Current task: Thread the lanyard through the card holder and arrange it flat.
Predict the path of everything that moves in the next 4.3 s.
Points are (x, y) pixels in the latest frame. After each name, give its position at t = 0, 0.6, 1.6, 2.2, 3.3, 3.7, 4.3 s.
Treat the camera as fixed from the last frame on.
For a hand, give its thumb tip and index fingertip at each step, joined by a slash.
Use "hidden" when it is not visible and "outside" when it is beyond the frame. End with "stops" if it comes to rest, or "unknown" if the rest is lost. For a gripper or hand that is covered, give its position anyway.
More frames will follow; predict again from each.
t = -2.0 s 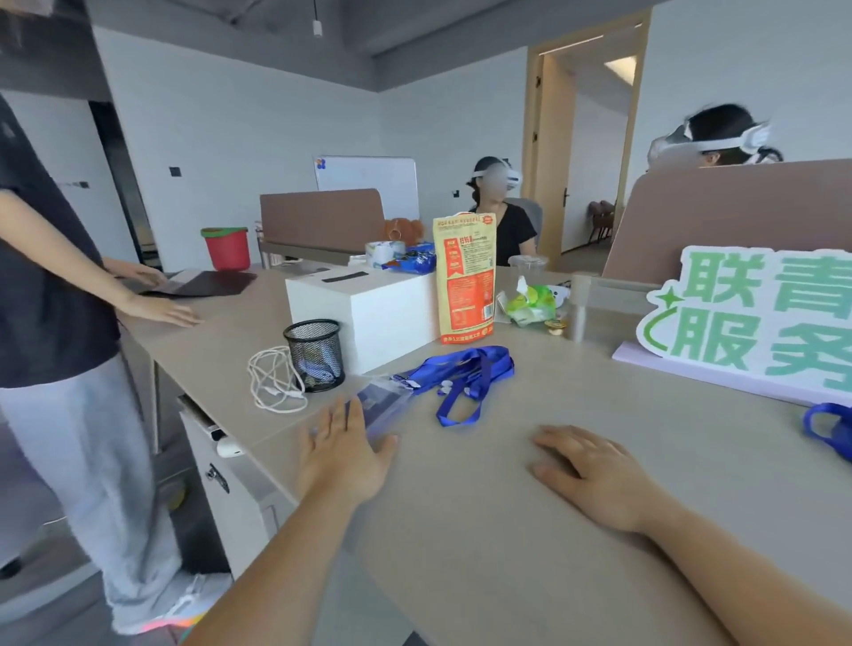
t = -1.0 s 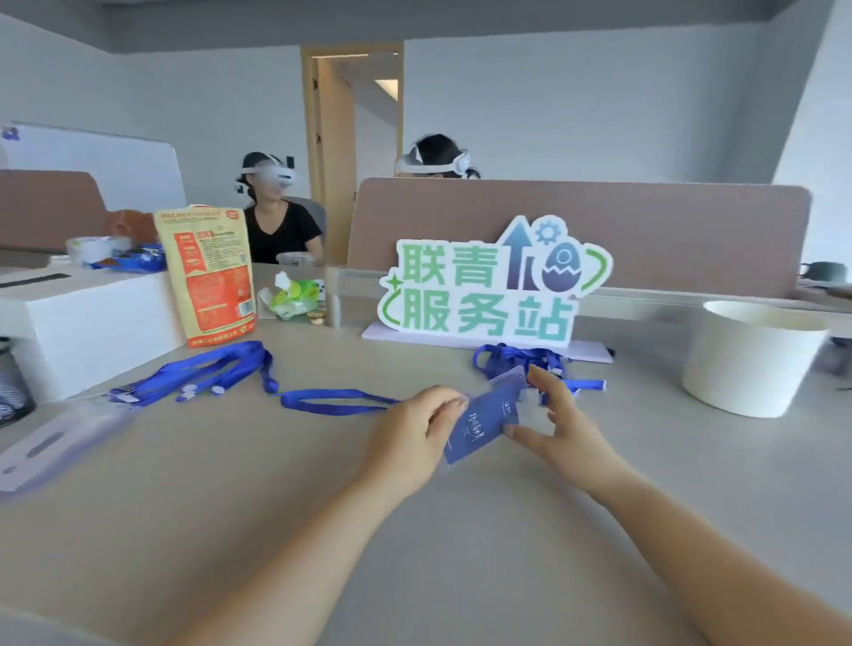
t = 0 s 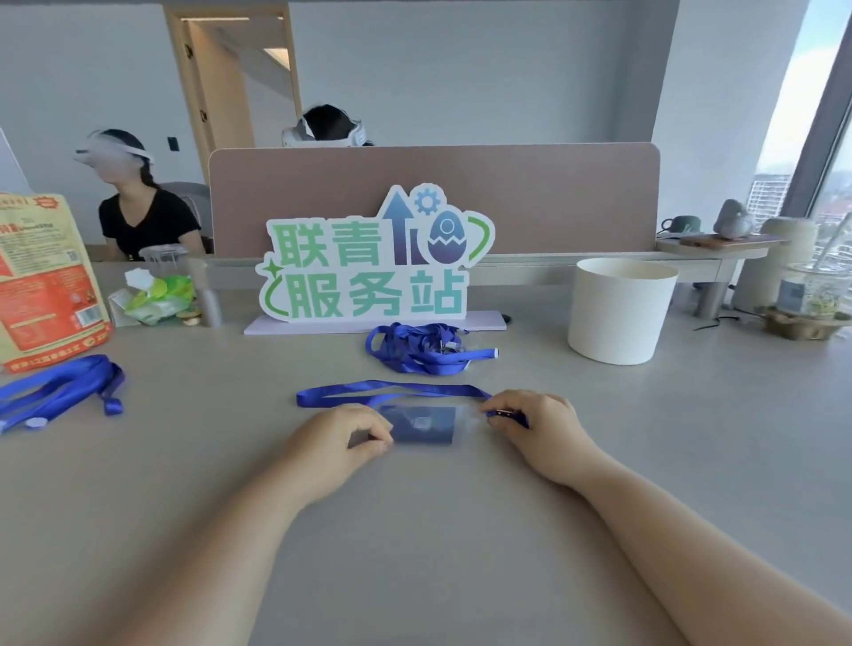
clear card holder with blue card: (423, 425) (419, 435) (401, 437) (391, 436) (416, 418) (406, 422) (392, 428)
blue lanyard: (393, 393) (415, 390) (443, 388) (446, 389) (453, 388) (477, 392) (480, 389)
left hand: (387, 441)/(396, 441) (416, 439)/(412, 428) (444, 437)/(458, 428) (446, 436)/(442, 447) (400, 432)/(428, 398) (393, 396)/(406, 383) (424, 437)/(412, 414)
right hand: (495, 413)/(480, 410) (481, 426)/(480, 429) (474, 431)/(472, 436) (470, 434)/(466, 440) (470, 417)/(472, 428) (495, 411)/(495, 422) (491, 410)/(536, 373)

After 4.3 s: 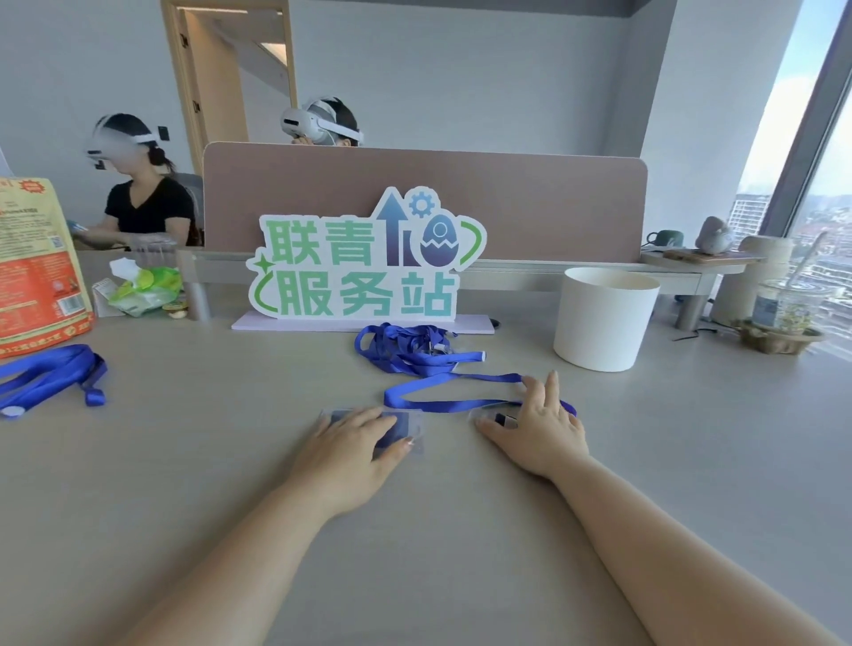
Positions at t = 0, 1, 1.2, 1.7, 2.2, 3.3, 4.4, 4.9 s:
clear card holder with blue card: (378, 428) (497, 400) (497, 400) (497, 400) (497, 400) (466, 413) (417, 413) (415, 412)
blue lanyard: (466, 392) (581, 387) (581, 382) (525, 379) (549, 362) hidden hidden hidden
blue lanyard: hidden hidden hidden hidden hidden hidden (459, 329) (458, 352)
left hand: (410, 437)/(398, 414) (482, 426)/(473, 401) (523, 410)/(511, 388) (511, 398)/(517, 384) (506, 402)/(508, 388) (465, 413)/(469, 398) (439, 426)/(413, 384) (429, 428)/(404, 382)
right hand: (476, 411)/(521, 377) (603, 365)/(590, 354) (607, 356)/(609, 340) (519, 402)/(529, 371) (559, 372)/(553, 373) (504, 352)/(497, 340) (496, 290)/(489, 297) (484, 370)/(482, 371)

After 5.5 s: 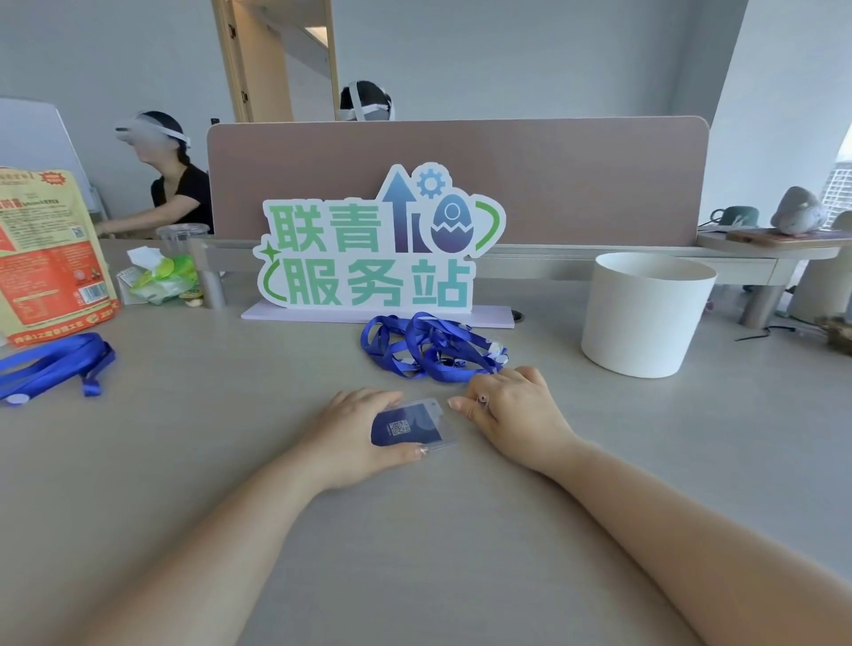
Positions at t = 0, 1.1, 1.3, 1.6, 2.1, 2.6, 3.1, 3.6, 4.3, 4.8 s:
clear card holder with blue card: (407, 425) (404, 417) (406, 419) (406, 417) (404, 420) (391, 425) (389, 425) (390, 424) (382, 425) (362, 420)
blue lanyard: (469, 369) (465, 372) (467, 373) (467, 373) (465, 374) (472, 378) (473, 378) (474, 378) (474, 378) (484, 381)
left hand: (435, 453)/(405, 389) (440, 460)/(419, 373) (438, 458)/(418, 371) (435, 453)/(416, 369) (433, 463)/(420, 382) (416, 439)/(433, 412) (437, 451)/(444, 416) (437, 445)/(446, 415) (436, 434)/(443, 431) (455, 448)/(462, 418)
right hand: (455, 397)/(478, 406) (450, 403)/(467, 409) (449, 405)/(461, 409) (460, 405)/(448, 408) (459, 411)/(450, 408) (471, 411)/(459, 402) (467, 416)/(455, 415) (476, 428)/(458, 429) (476, 432)/(459, 433) (475, 424)/(494, 431)

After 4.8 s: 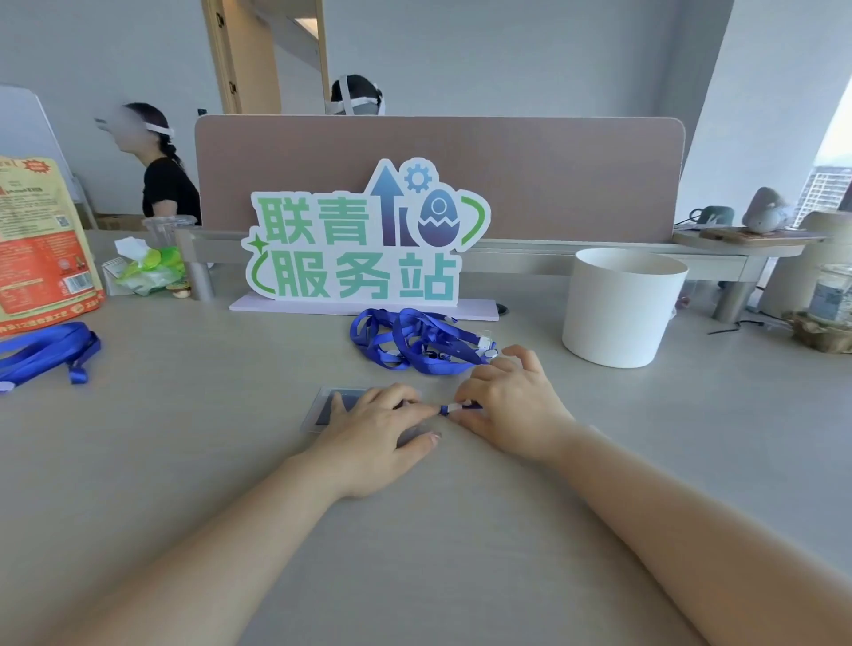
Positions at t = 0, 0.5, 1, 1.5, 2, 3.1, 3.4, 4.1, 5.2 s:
blue lanyard: (466, 369) (540, 407) (583, 406) (617, 416) (652, 433) (662, 424) stops
left hand: (437, 432)/(445, 404) (470, 449)/(454, 402) (520, 460)/(487, 405) (549, 442)/(519, 412) (624, 456)/(591, 414) (690, 468)/(629, 413) (678, 466)/(625, 416) (707, 471)/(637, 421) (677, 464)/(632, 419)
right hand: (457, 409)/(475, 416) (613, 431)/(600, 414) (671, 402)/(659, 394) (716, 421)/(715, 409) (772, 433)/(764, 418) outside (847, 442)/(834, 427) outside/(844, 419) outside

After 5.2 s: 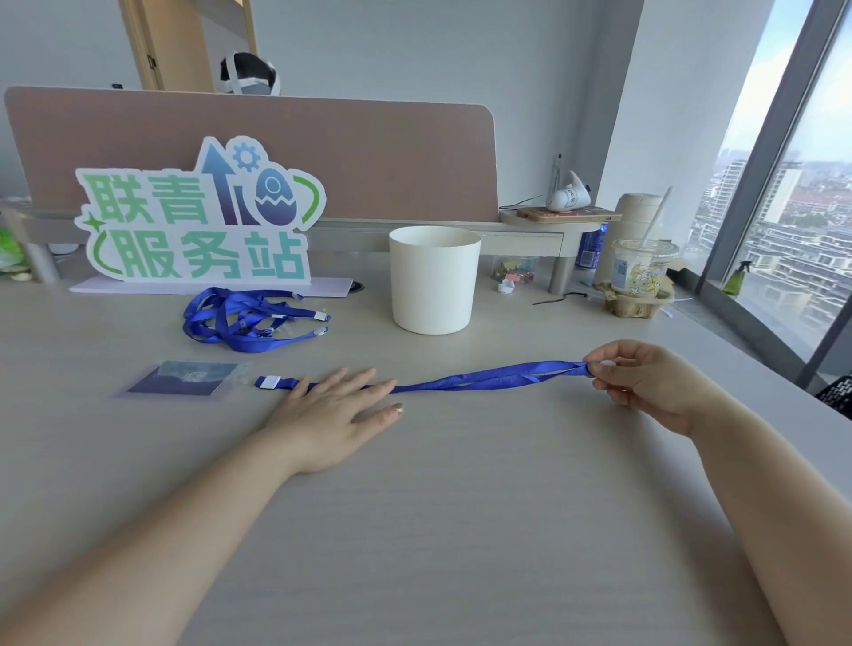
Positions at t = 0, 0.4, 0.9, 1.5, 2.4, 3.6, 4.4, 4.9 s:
blue lanyard: (437, 384) (451, 383) (435, 383) (431, 381) (457, 389) (417, 382) (407, 381) (391, 376)
small white lanyard slider: hidden hidden (610, 386) (592, 384) hidden hidden hidden (498, 401)
left hand: (396, 408)/(399, 375) (351, 402)/(352, 371) (394, 389)/(403, 367) (393, 374)/(393, 384) (404, 375)/(408, 359) (482, 373)/(486, 386) (485, 377)/(489, 395) (467, 367)/(468, 384)
right hand: (589, 372)/(586, 368) (594, 381)/(581, 363) (427, 378)/(425, 370) (454, 367)/(458, 373) (568, 370)/(548, 373) (537, 370)/(533, 353) (527, 360)/(522, 360) (522, 366)/(502, 370)

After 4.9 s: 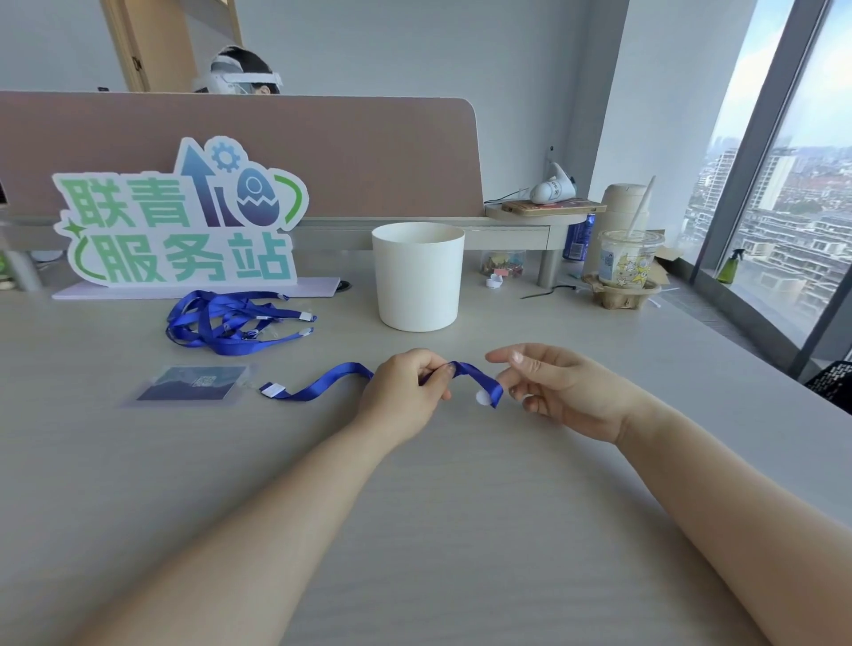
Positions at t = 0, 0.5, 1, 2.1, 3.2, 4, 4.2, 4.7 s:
blue lanyard: (373, 374) (380, 378) (365, 371) (444, 395) (425, 376) (446, 374) (445, 365) (443, 382)
small white lanyard slider: (483, 397) hidden hidden hidden (541, 370) stops
left hand: (450, 363)/(451, 381) (460, 369)/(463, 388) (444, 362)/(451, 372) (442, 375)/(448, 384) (295, 405)/(302, 373) stops
right hand: (502, 361)/(484, 365) (521, 369)/(512, 348) (545, 372)/(530, 367) (535, 383)/(533, 387) (589, 374)/(569, 372) (624, 353)/(607, 350) (619, 346)/(613, 342) (604, 374)/(606, 378)

